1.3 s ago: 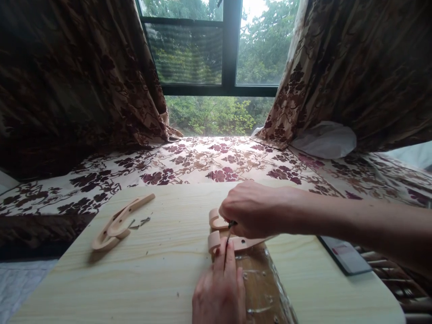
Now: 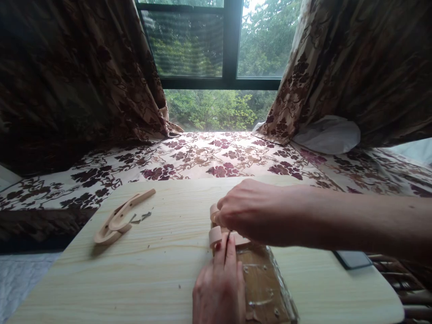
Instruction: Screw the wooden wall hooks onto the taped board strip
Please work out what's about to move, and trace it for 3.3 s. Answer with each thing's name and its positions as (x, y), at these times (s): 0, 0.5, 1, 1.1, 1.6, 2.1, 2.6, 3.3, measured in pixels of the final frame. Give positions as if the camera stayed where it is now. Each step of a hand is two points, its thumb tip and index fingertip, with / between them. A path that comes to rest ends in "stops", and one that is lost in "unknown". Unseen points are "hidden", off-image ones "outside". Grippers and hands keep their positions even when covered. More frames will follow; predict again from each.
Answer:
black-handled screwdriver: (229, 231) (231, 229) (231, 227) (231, 226) (230, 226) (230, 227) (232, 224) (230, 220)
right hand: (239, 225)/(236, 231) (235, 222)/(237, 229) (239, 221)/(238, 229) (237, 221)/(242, 228) (233, 220)/(241, 226) (237, 222)/(239, 229) (242, 219)/(245, 227) (232, 220)/(240, 221)

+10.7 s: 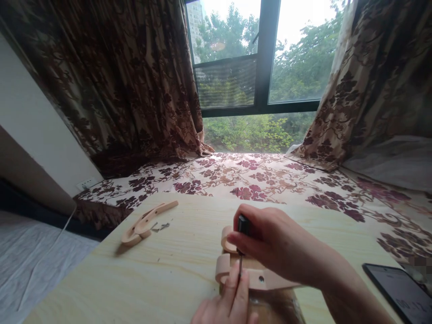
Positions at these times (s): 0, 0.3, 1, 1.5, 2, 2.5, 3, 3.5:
black-handled screwdriver: (242, 230) (243, 237) (242, 237) (245, 239) (244, 232) (240, 238) (232, 236) (250, 259)
right hand: (233, 241)/(246, 243) (236, 247)/(243, 247) (234, 249)/(238, 246) (233, 249)/(245, 252) (232, 241)/(248, 245) (236, 253)/(236, 254) (228, 249)/(242, 254) (259, 266)/(259, 275)

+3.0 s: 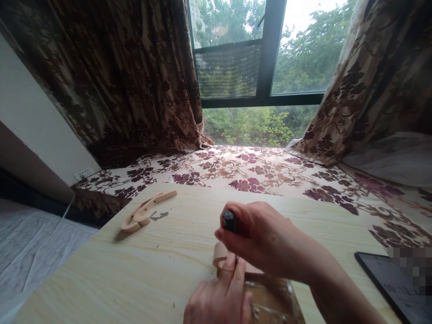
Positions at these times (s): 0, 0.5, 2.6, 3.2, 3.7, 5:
black-handled screwdriver: (230, 223) (247, 245) (246, 232) (242, 231) (241, 233) (243, 227)
right hand: (225, 235)/(239, 240) (256, 251)/(256, 259) (250, 237)/(256, 238) (249, 236)/(251, 242) (256, 237)/(247, 241) (244, 235)/(249, 234)

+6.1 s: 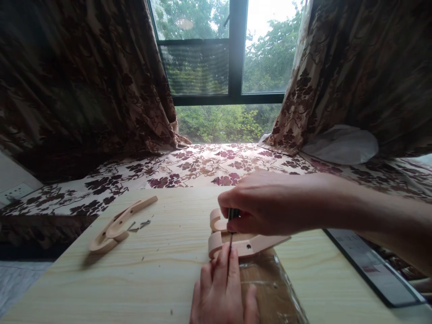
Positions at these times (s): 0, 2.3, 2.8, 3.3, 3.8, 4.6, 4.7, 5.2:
right hand: (236, 223)/(244, 221) (231, 221)/(241, 226) (230, 224)/(240, 228) (229, 227)/(241, 230) (232, 227)/(241, 228) (239, 228)/(237, 232) (236, 230)/(234, 229) (242, 223)/(241, 223)

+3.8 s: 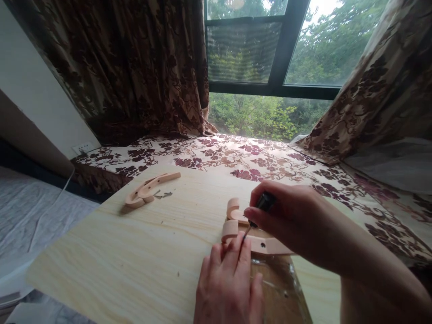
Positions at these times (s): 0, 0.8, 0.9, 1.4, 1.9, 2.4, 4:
black-handled screwdriver: (261, 206) (256, 210) (256, 209) (259, 209) (255, 213) (256, 213) (259, 215)
left hand: (252, 277)/(247, 240) (248, 269)/(247, 237) (248, 268)/(247, 236) stops
right hand: (252, 216)/(261, 220) (259, 220)/(256, 223) (255, 220)/(253, 219) (263, 216)/(261, 215) (267, 219)/(267, 225) (262, 216)/(267, 222) (275, 216)/(275, 226)

